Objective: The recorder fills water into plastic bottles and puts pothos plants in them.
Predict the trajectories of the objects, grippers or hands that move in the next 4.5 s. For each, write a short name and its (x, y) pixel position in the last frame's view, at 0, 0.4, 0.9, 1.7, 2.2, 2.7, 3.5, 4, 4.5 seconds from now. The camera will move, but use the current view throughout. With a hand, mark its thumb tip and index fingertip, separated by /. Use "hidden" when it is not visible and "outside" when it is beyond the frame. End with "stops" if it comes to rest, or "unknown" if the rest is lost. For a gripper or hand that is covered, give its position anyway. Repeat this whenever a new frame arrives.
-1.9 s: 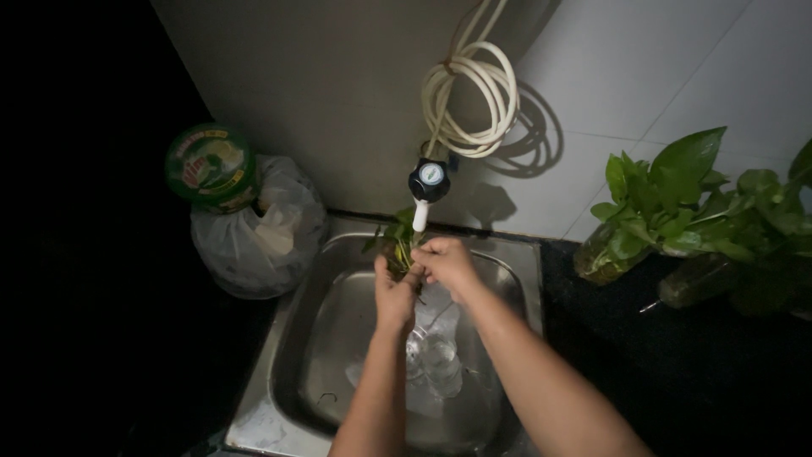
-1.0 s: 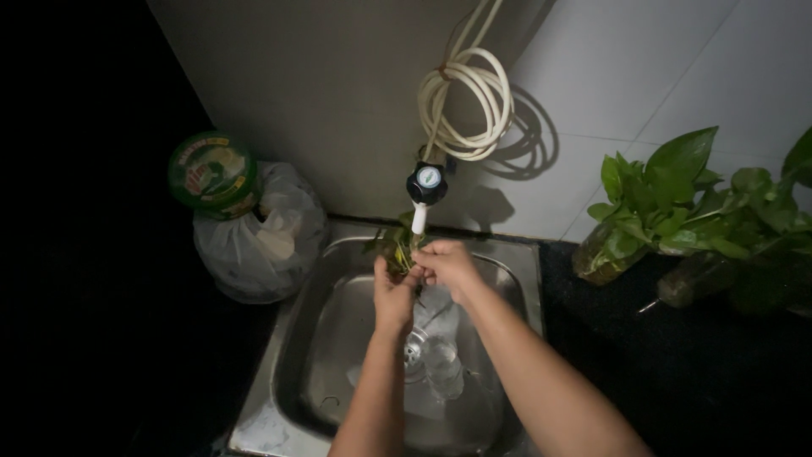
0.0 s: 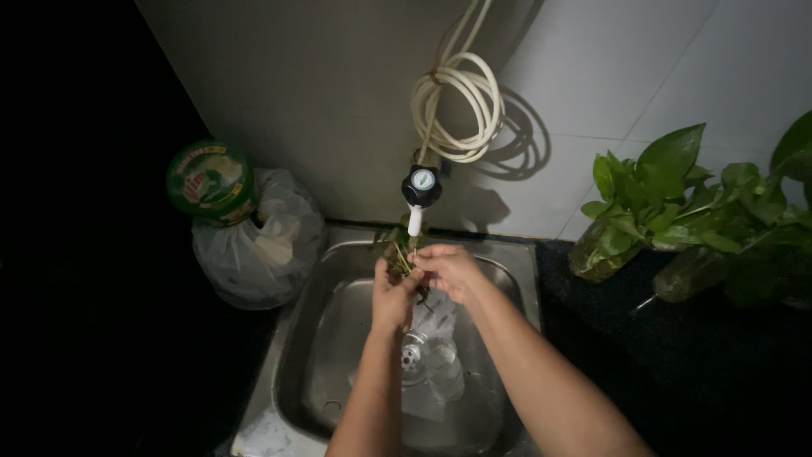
bunch of pothos cuttings: (401, 255) (398, 255) (393, 256) (403, 259) (404, 258) (399, 257) (403, 264) (412, 295) (437, 323)
yellow pothos leaf: hidden hidden hidden hidden hidden (405, 262) (412, 264) (422, 297) (459, 320)
left hand: (419, 271)/(402, 248) (418, 267)/(403, 248) (416, 269)/(389, 254) (407, 270)/(390, 257) (416, 274)/(411, 253) (421, 281)/(408, 260) (421, 285)/(406, 260) (428, 319)/(414, 290) (463, 353)/(439, 317)
right hand: (416, 258)/(413, 256) (415, 253)/(412, 254) (414, 254)/(417, 258) (416, 269)/(421, 253) (421, 267)/(424, 250) (411, 271)/(415, 266) (425, 273)/(424, 273) (439, 308)/(439, 307) (473, 333)/(470, 328)

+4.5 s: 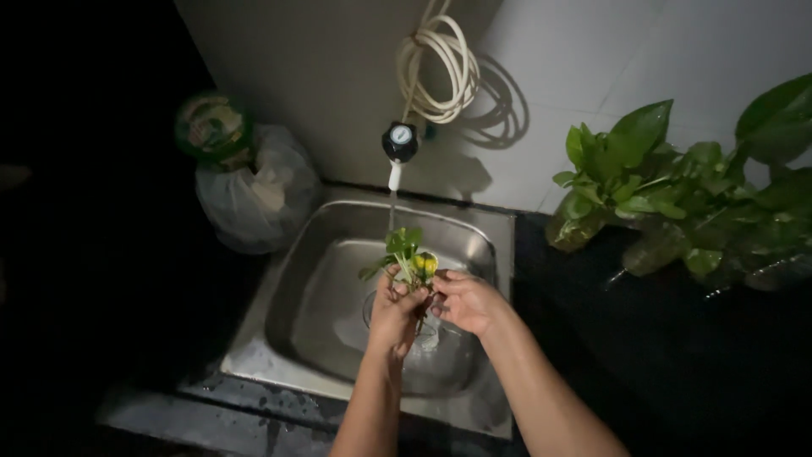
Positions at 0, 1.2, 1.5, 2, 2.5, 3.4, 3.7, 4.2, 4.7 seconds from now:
bunch of pothos cuttings: (405, 267) (440, 271) (447, 264) (442, 261) (435, 253) (437, 255) (434, 253) stops
yellow pothos leaf: (424, 264) (449, 260) (456, 255) (449, 250) (435, 241) (461, 246) (474, 246) (482, 251) (487, 257)
left hand: (423, 292)/(407, 261) (461, 297)/(434, 263) (465, 292)/(438, 257) (461, 283)/(441, 253) (457, 273)/(444, 248) (459, 283)/(440, 248) (458, 280)/(442, 249) (456, 277)/(443, 248) (453, 275)/(439, 246)
right hand: (437, 279)/(435, 275) (483, 282)/(487, 277) (490, 286)/(491, 280) (473, 335)/(470, 311) (495, 367)/(474, 360) (472, 261)/(473, 264) (478, 261)/(480, 269) (482, 267)/(478, 271) (483, 273)/(478, 277)

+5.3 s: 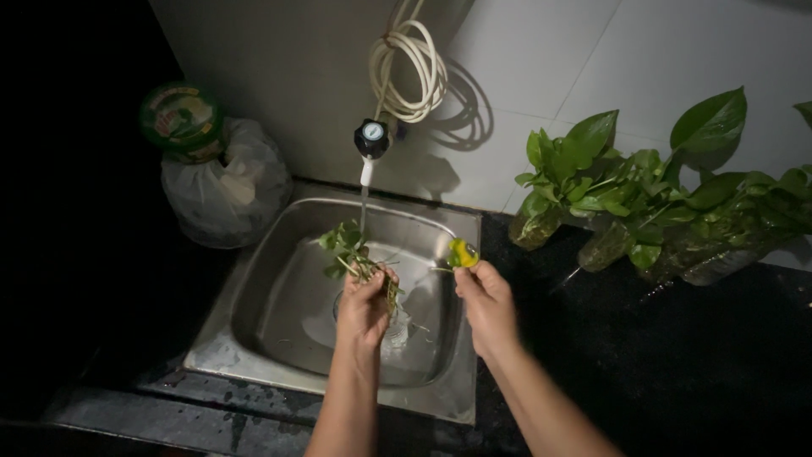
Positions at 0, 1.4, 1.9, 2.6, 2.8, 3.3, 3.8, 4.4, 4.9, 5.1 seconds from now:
bunch of pothos cuttings: (355, 261) (346, 243) (372, 224) (380, 231) (380, 227) (380, 227) (373, 230) (352, 238) (379, 229) (349, 256)
clear cut plastic bottle: (396, 330) (396, 330) (396, 330) (396, 330) (396, 330) (396, 330) (396, 330) (396, 330) (398, 329) (408, 307)
yellow pothos leaf: (463, 254) (385, 280) stops
left hand: (382, 275)/(368, 255) (356, 265)/(351, 244) (380, 243)/(376, 225) (378, 233)/(379, 228) (382, 234)/(382, 225) (385, 237)/(378, 224) (384, 243)/(373, 228) (365, 251)/(359, 233) (386, 226)/(384, 224) (364, 259)/(361, 258)
right hand: (458, 271)/(452, 272) (371, 199)/(364, 197) (389, 220)/(389, 214) (400, 230)/(399, 231) (402, 234)/(399, 230) (398, 233)/(402, 221) (390, 230)/(390, 220) (373, 213)/(368, 210) (406, 327)/(405, 317) (415, 303)/(420, 303)

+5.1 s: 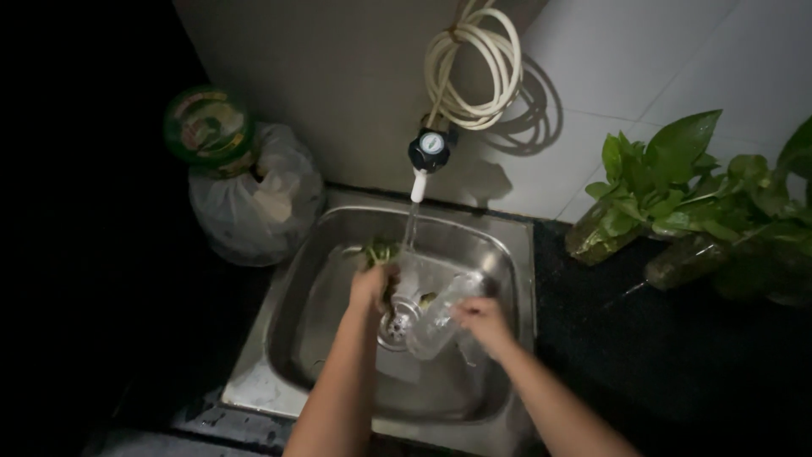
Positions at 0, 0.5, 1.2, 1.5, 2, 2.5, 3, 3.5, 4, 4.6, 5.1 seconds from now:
bunch of pothos cuttings: (379, 264) (351, 308) (359, 307) (374, 295) (375, 290) (375, 283) (366, 288) (384, 266) (388, 272) (389, 284) (389, 285)
clear cut plastic bottle: (443, 317) (439, 324) (400, 268) (391, 254) (389, 246) (395, 244) (400, 234) (400, 220) (407, 230) (405, 239) (406, 243)
left hand: (396, 267)/(391, 265) (368, 314)/(356, 305) (356, 278)/(372, 290) (365, 265)/(387, 277) (360, 262)/(384, 264) (367, 261)/(385, 268) (368, 270)/(374, 276) (374, 236)/(392, 242) (380, 243)/(399, 252) (379, 254)/(396, 263) (381, 256)/(399, 265)
right hand: (452, 314)/(456, 314) (487, 315)/(480, 321) (412, 237)/(408, 233) (398, 228)/(398, 227) (397, 223)/(396, 224) (403, 225)/(404, 225) (408, 241)/(410, 237) (416, 213)/(423, 209) (412, 149)/(435, 125) (427, 152)/(426, 128) (444, 158)/(419, 128)

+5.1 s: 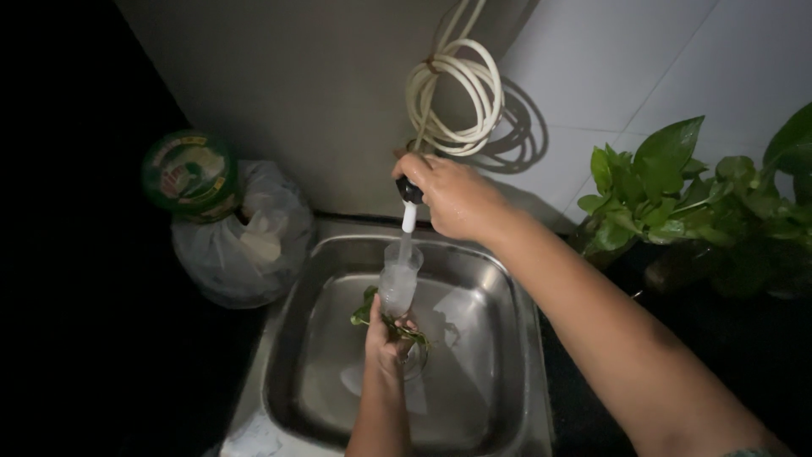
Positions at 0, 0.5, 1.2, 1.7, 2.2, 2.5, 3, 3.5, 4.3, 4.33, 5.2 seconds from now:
bunch of pothos cuttings: (387, 324) (386, 322) (386, 320) (387, 316) (388, 312) (390, 310) (464, 340) (582, 354) (742, 369) (749, 365) outside
clear cut plastic bottle: (400, 281) (400, 279) (398, 279) (401, 274) (400, 268) (404, 270) (533, 320) outside outside outside outside
black tap knob: (412, 185) (412, 185) (410, 186) (405, 184) (412, 181) (413, 179) (428, 175) stops
left hand: (376, 295)/(396, 301) (376, 294)/(394, 299) (375, 293)/(392, 299) (377, 286)/(395, 292) (377, 282)/(396, 286) (379, 282)/(399, 286) (459, 312)/(477, 316) (579, 341)/(589, 341) (743, 383)/(759, 348) (752, 377)/(765, 343) outside
right hand: (429, 202)/(401, 175) (440, 197)/(400, 179) (428, 201)/(399, 169) (390, 192)/(415, 168) (418, 205)/(401, 173) (393, 178)/(423, 172) (518, 336)/(523, 273) (715, 383)/(736, 347) outside outside outside

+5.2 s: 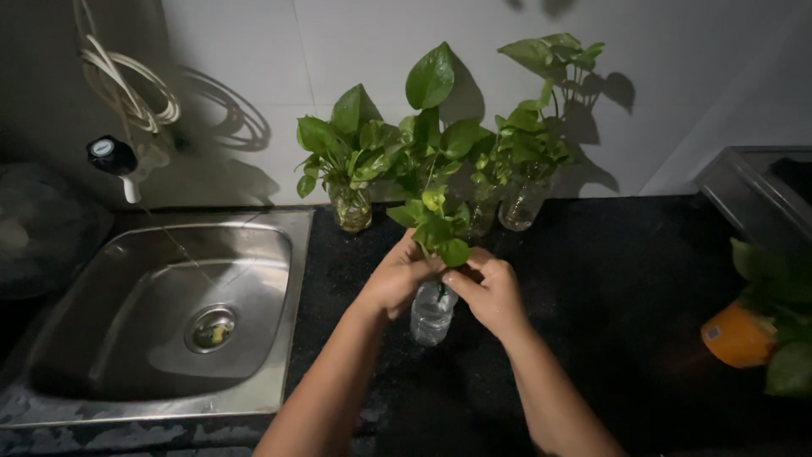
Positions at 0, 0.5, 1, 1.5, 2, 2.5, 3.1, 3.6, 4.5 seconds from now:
bunch of pothos cuttings: (435, 241) (441, 239) (434, 255) (426, 283) (428, 290) (432, 296) (432, 296) (433, 295) (434, 284)
left hand: (441, 262)/(444, 226) (452, 267)/(449, 221) (442, 287)/(438, 261) (430, 322)/(419, 274) (432, 345)/(415, 289) (404, 287)/(411, 277) (402, 288)/(411, 285) (419, 285)/(412, 275) (436, 310)/(424, 291)
right hand: (446, 274)/(444, 258) (454, 274)/(450, 253) (443, 287)/(446, 273) (446, 309)/(451, 279) (460, 314)/(462, 286) (474, 301)/(472, 282) (462, 276)/(458, 262) (448, 287)/(449, 280) (457, 271)/(455, 271)

